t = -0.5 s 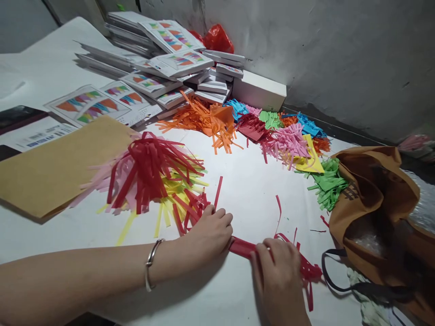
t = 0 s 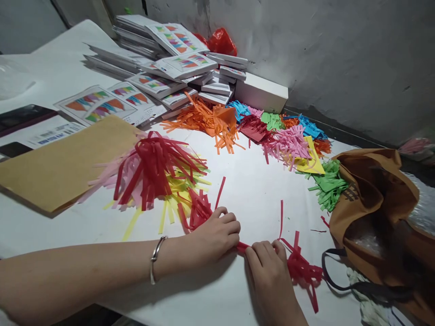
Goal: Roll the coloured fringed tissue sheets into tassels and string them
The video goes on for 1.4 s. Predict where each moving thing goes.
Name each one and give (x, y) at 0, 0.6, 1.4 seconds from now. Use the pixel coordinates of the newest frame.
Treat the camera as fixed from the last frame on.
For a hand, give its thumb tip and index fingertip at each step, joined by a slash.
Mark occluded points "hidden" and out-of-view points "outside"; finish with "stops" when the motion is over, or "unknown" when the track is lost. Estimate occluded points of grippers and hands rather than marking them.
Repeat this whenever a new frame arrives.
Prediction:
red fringed tissue sheet: (243, 247) (246, 248) (245, 256)
left hand: (236, 245)/(231, 247) (232, 236)/(228, 239) (234, 243)/(230, 249)
right hand: (258, 256)/(246, 263) (264, 250)/(256, 245) (266, 269)/(254, 264)

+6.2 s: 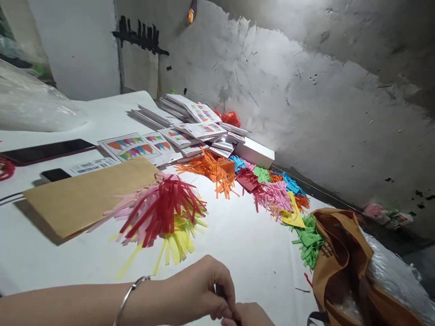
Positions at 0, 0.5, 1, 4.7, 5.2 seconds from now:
red fringed tissue sheet: hidden (176, 214) (168, 207) stops
stack of orange fringed tissue sheets: (209, 167) (209, 167) (208, 165) (204, 170) (206, 175)
left hand: (222, 315)/(232, 318) (170, 183)/(168, 188) (201, 163)/(207, 158) (214, 178)/(213, 175) (214, 166)/(212, 167)

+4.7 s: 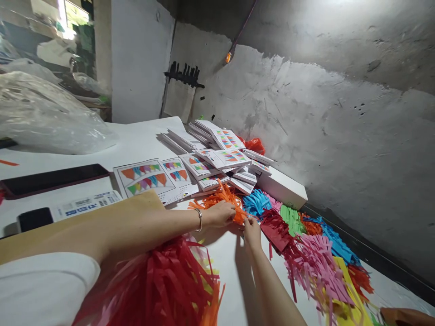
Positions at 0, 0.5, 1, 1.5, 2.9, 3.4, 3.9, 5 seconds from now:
orange fringed tissue sheet: (239, 216) (245, 215) (291, 233) outside outside outside outside outside
orange fringed tissue sheet: hidden hidden (292, 234) outside hidden outside outside outside
stack of orange fringed tissue sheets: (223, 205) (225, 213) (220, 191) (223, 202) stops
left hand: (235, 223)/(235, 218) (238, 209)/(235, 207) (233, 176)/(230, 175) outside/(357, 299) unknown
right hand: (240, 214)/(242, 211) (258, 213)/(256, 213) (316, 234)/(314, 233) outside unknown

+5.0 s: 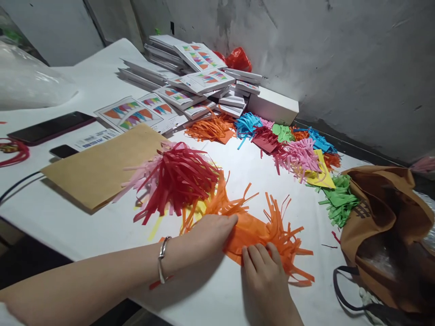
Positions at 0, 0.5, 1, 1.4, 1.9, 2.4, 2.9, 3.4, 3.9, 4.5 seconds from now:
orange fringed tissue sheet: (243, 237) (239, 249) (241, 251) (238, 256) (238, 253) (235, 255) (239, 258) (242, 256) (240, 254) outside
left hand: (231, 229)/(233, 232) (229, 251)/(227, 258) (224, 236)/(222, 245) (232, 246)/(230, 249) (226, 245)/(222, 250) (230, 247)/(226, 251) (229, 247)/(225, 256) (233, 246)/(229, 250) (239, 249)/(232, 253) (334, 295)/(348, 313)
right hand: (251, 261)/(241, 250) (252, 270)/(242, 265) (258, 249)/(254, 251) (247, 257)/(241, 257) (257, 254)/(252, 261) (245, 256)/(237, 261) (255, 263)/(247, 267) (256, 253)/(253, 259) (248, 257)/(241, 259) outside

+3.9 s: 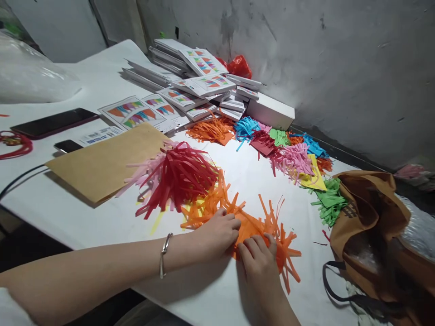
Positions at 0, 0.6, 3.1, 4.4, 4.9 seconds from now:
orange fringed tissue sheet: (238, 248) outside hidden (264, 259) (241, 254)
left hand: (237, 244)/(230, 247) (318, 270)/(330, 286) (383, 276)/(370, 273) (272, 277)/(263, 262) (235, 266)/(234, 271)
right hand: (246, 250)/(239, 253) outside unknown

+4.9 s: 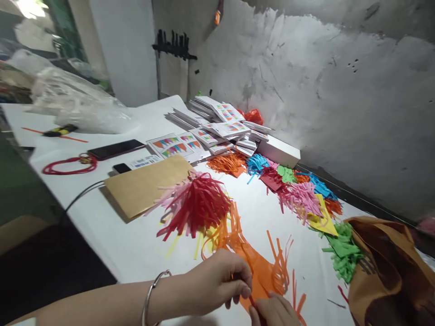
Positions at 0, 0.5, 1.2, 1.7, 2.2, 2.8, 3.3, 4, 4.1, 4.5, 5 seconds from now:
orange fringed tissue sheet: (250, 297) (174, 201) (169, 204) stops
orange fringed tissue sheet: (255, 267) (249, 272) (246, 282) (255, 301) (248, 301) (250, 296) (251, 292) (246, 292) (248, 293) (248, 292) (247, 297)
left hand: (249, 300)/(248, 306) (201, 156)/(203, 149) (231, 240)/(235, 231) (240, 296)/(249, 298) (236, 303)/(243, 314) (235, 268)/(231, 276) (243, 285)/(243, 284) (238, 264)/(231, 272) (240, 263)/(231, 271) (245, 277)/(241, 281) (239, 271)/(233, 279)

